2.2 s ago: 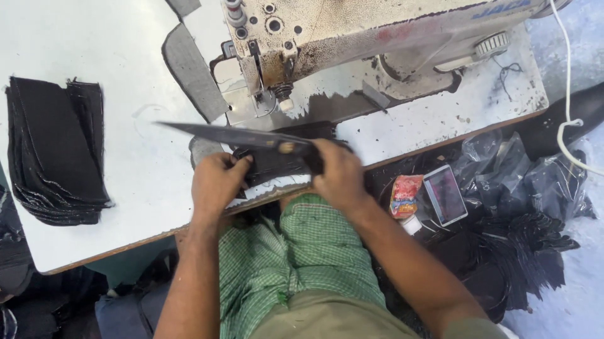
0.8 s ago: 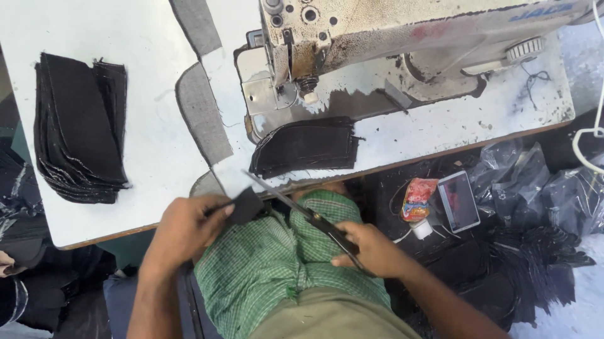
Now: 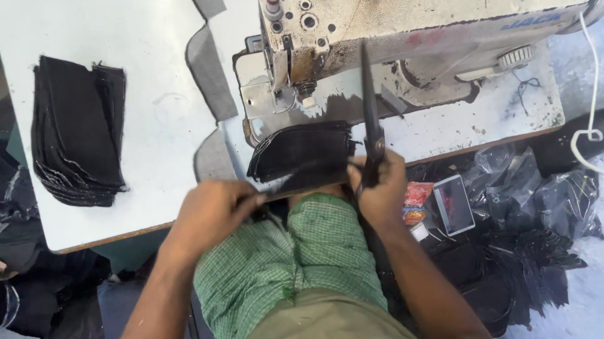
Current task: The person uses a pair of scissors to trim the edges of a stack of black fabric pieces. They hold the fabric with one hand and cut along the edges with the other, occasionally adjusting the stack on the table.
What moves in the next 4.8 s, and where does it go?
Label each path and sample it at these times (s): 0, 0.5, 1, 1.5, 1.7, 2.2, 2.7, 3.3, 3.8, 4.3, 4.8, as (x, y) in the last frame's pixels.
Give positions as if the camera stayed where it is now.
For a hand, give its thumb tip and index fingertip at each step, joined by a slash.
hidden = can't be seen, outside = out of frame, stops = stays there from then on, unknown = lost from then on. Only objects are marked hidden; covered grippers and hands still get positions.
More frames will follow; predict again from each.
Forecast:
large black tailor scissors: (374, 137) (310, 150) (252, 138) (309, 201) (320, 233) (299, 211) (262, 176) (344, 141) (318, 134) (254, 135) (254, 134)
curved black fabric piece: (302, 179) (293, 161) (271, 160) (301, 147) (301, 147) (301, 147) (301, 147) (301, 147) hidden hidden hidden
curved black fabric piece: (213, 158) (214, 146) (241, 202) (241, 199) (242, 200) (249, 213) (249, 193) (296, 183) (306, 153) (287, 156) (281, 159)
curved black fabric piece: (210, 73) (203, 61) (201, 104) (201, 106) (201, 106) (200, 100) (225, 98) (226, 163) (229, 141) (236, 150) (229, 193)
curved black fabric piece: hidden hidden (192, 17) (194, 24) (194, 24) (192, 19) (214, 17) (207, 68) (211, 51) (211, 51) (205, 89)
left hand: (263, 203)/(256, 205) (262, 156)/(249, 170) (239, 203)/(229, 198) (237, 194)/(233, 190) (237, 197)/(234, 193) (237, 219)/(232, 213) (214, 199)/(218, 186) (254, 213)/(240, 217) (260, 154)/(246, 165) (258, 173)/(243, 170) (235, 207)/(224, 190)
right hand: (350, 171)/(376, 151) (330, 159)/(327, 133) (279, 155)/(283, 131) (324, 249)/(318, 211) (347, 282)/(334, 247) (317, 256)/(320, 221) (273, 233)/(279, 191) (333, 174)/(356, 152) (348, 153)/(348, 128) (299, 157)/(286, 129) (296, 155)/(289, 131)

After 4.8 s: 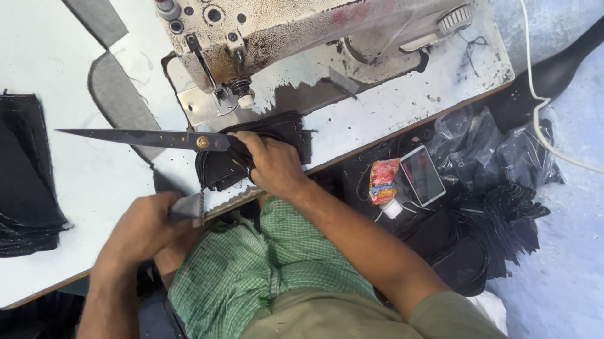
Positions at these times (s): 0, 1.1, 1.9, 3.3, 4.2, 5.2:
large black tailor scissors: (202, 142) (291, 230) (225, 182) (239, 142) (266, 196) (211, 200)
curved black fabric piece: (231, 165) (248, 149) (248, 149) hidden hidden hidden
curved black fabric piece: (187, 208) (187, 214) (190, 208) (238, 163) (252, 148) (252, 148)
curved black fabric piece: (125, 105) (48, 150) (48, 150) (48, 150) (150, 231) (189, 234)
curved black fabric piece: (96, 21) (33, 52) stops
left hand: (196, 222)/(182, 206) (188, 212)/(190, 213) (204, 239)/(207, 214) (210, 162)/(204, 186) (189, 211)/(187, 207) (188, 244)/(194, 229)
right hand: (253, 156)/(239, 132) (324, 272)/(309, 239) (232, 234)/(234, 195) (279, 152)/(263, 126) (287, 245)/(277, 201) (231, 250)/(226, 205)

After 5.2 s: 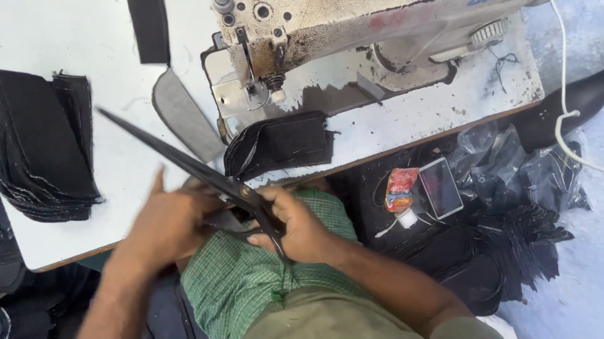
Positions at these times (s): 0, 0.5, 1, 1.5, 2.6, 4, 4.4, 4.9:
large black tailor scissors: (241, 191) (349, 147) (288, 122) (228, 131) (303, 220) (348, 110) (296, 141) (226, 131)
curved black fabric piece: (229, 217) (297, 189) (278, 150) (263, 158) (281, 145) hidden hidden hidden
curved black fabric piece: (187, 115) (209, 195) (187, 149) (187, 149) (213, 206) (258, 159) (252, 159) (241, 162)
curved black fabric piece: (150, 31) (188, 105) (168, 70) (168, 70) (168, 70) (168, 70) (168, 70) (215, 202)
curved black fabric piece: hidden hidden hidden hidden (133, 48) (133, 48) (133, 48) (162, 108)
left hand: (213, 231)/(219, 217) (262, 232)/(255, 230) (242, 154)/(231, 165) (238, 146)/(225, 164) (209, 206)/(211, 201) (246, 184)/(239, 191) (236, 162)/(227, 176) (218, 200)/(209, 202)
right hand: (254, 241)/(253, 197) (336, 181)/(358, 155) (328, 146)/(317, 115) (278, 150)/(265, 123) (332, 270)/(320, 237) (330, 144)/(356, 125) (315, 149)/(313, 127) (256, 147)/(257, 123)

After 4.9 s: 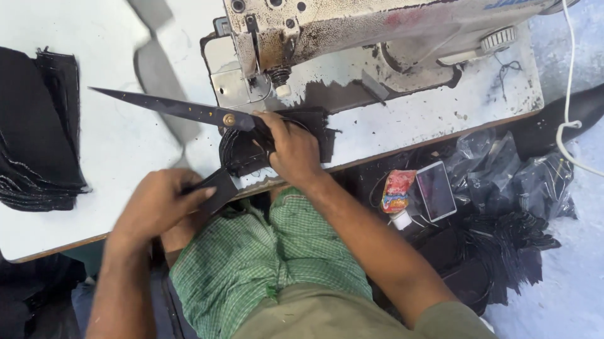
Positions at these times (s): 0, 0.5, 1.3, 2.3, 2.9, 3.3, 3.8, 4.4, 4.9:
large black tailor scissors: (227, 120) (245, 121) (303, 218) (289, 202) (335, 146) (298, 113) (238, 128) (258, 130) (299, 222)
curved black fabric piece: (253, 151) (270, 146) (270, 146) (270, 146) (270, 146) hidden hidden hidden hidden
curved black fabric piece: (213, 192) (219, 195) (221, 196) (233, 225) (278, 199) (280, 143) (268, 154) (278, 138) (278, 138)
curved black fabric piece: (165, 89) (163, 133) (163, 133) (163, 133) (187, 187) (183, 150) (183, 150) (214, 198) (219, 201)
curved black fabric piece: (151, 13) (136, 41) (136, 41) (136, 41) (171, 88) (162, 71) (162, 71) (162, 127) (161, 123)
curved black fabric piece: hidden hidden hidden hidden (146, 4) outside outside (136, 26) (140, 28)
left hand: (216, 190)/(206, 192) (209, 201)/(207, 197) (210, 201)/(210, 195) (216, 230)/(217, 218) (225, 238)/(217, 232) (241, 150)/(228, 167) (242, 156)/(228, 172) (207, 199)/(206, 195) (212, 205)/(211, 199)
right hand: (258, 138)/(260, 112) (264, 155)/(276, 118) (333, 267)/(320, 236) (303, 248)/(303, 211) (319, 189)/(338, 157) (327, 134)/(329, 105) (282, 146)/(274, 118) (274, 172)/(286, 135) (325, 269)/(315, 239)

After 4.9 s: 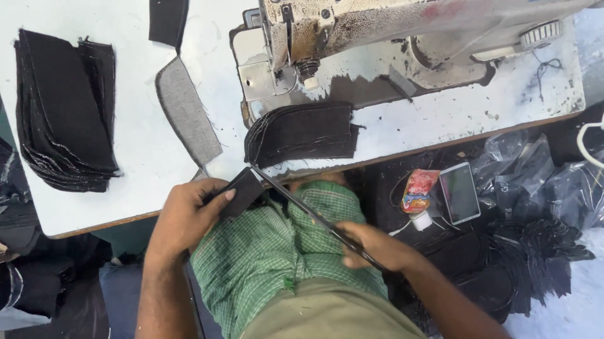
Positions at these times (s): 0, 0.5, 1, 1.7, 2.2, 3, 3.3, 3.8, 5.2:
large black tailor scissors: (316, 218) (270, 178) (379, 116) (277, 122) (260, 111) (324, 219) (313, 209) (276, 175) (264, 126)
curved black fabric piece: (240, 192) (246, 213) (308, 158) (288, 150) (276, 144) (301, 134) (301, 134) (301, 134) hidden
curved black fabric piece: (187, 113) (187, 113) (204, 157) (211, 134) (229, 180) (237, 190) (234, 192) (252, 215) (292, 149)
curved black fabric piece: (168, 23) (168, 23) (201, 74) (201, 52) (195, 82) (192, 109) stops
curved black fabric piece: hidden hidden outside outside outside (179, 19) stops
left hand: (233, 196)/(232, 189) (250, 225)/(255, 217) (272, 183)/(260, 189) (262, 137)/(243, 160) (231, 191)/(216, 189) (229, 189)/(227, 185) (228, 192)/(225, 188) (255, 226)/(255, 219) (256, 141)/(243, 162)
right hand: (341, 266)/(331, 235) (276, 228)/(282, 190) (353, 145)/(383, 126) (314, 144)/(307, 112) (288, 133)/(296, 107) (351, 264)/(337, 232) (335, 250)/(325, 220) (283, 228)/(287, 185) (308, 143)/(304, 116)

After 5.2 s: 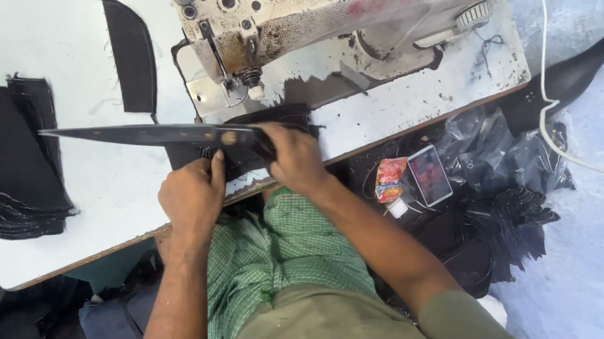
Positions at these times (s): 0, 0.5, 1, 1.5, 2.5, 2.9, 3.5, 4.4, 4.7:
large black tailor scissors: (226, 137) (216, 128) (248, 149) (288, 218) (323, 154) (266, 114) (214, 120) (296, 226) (276, 208)
curved black fabric piece: (253, 158) (241, 156) (256, 140) (256, 140) (256, 140) hidden hidden hidden hidden
curved black fabric piece: (184, 155) (193, 212) (194, 204) (200, 204) (267, 210) (266, 143) (240, 151) (270, 139) (270, 139)
curved black fabric piece: (133, 58) (141, 104) (145, 118) (145, 118) (165, 188) (190, 153) (193, 188) (199, 208) (210, 221)
curved black fabric piece: hidden (105, 21) (109, 38) (109, 38) (127, 98) (157, 83) (153, 92) (154, 138) (153, 143)
curved black fabric piece: hidden hidden hidden hidden (85, 23) (111, 12) (111, 19) (114, 52) (122, 48)
left hand: (220, 153)/(211, 176) (195, 217)/(185, 217) (196, 204)/(189, 201) (201, 208)/(198, 204) (210, 237)/(211, 224) (222, 152)/(216, 175) (215, 202)/(213, 199) (204, 217)/(198, 216) (205, 233)/(201, 231)
right hand: (275, 148)/(265, 123) (269, 145)/(255, 118) (268, 196)/(271, 153) (313, 261)/(303, 232) (321, 202)/(334, 166) (315, 124)/(299, 104) (256, 141)/(252, 114) (323, 272)/(310, 239) (296, 254)/(290, 219)

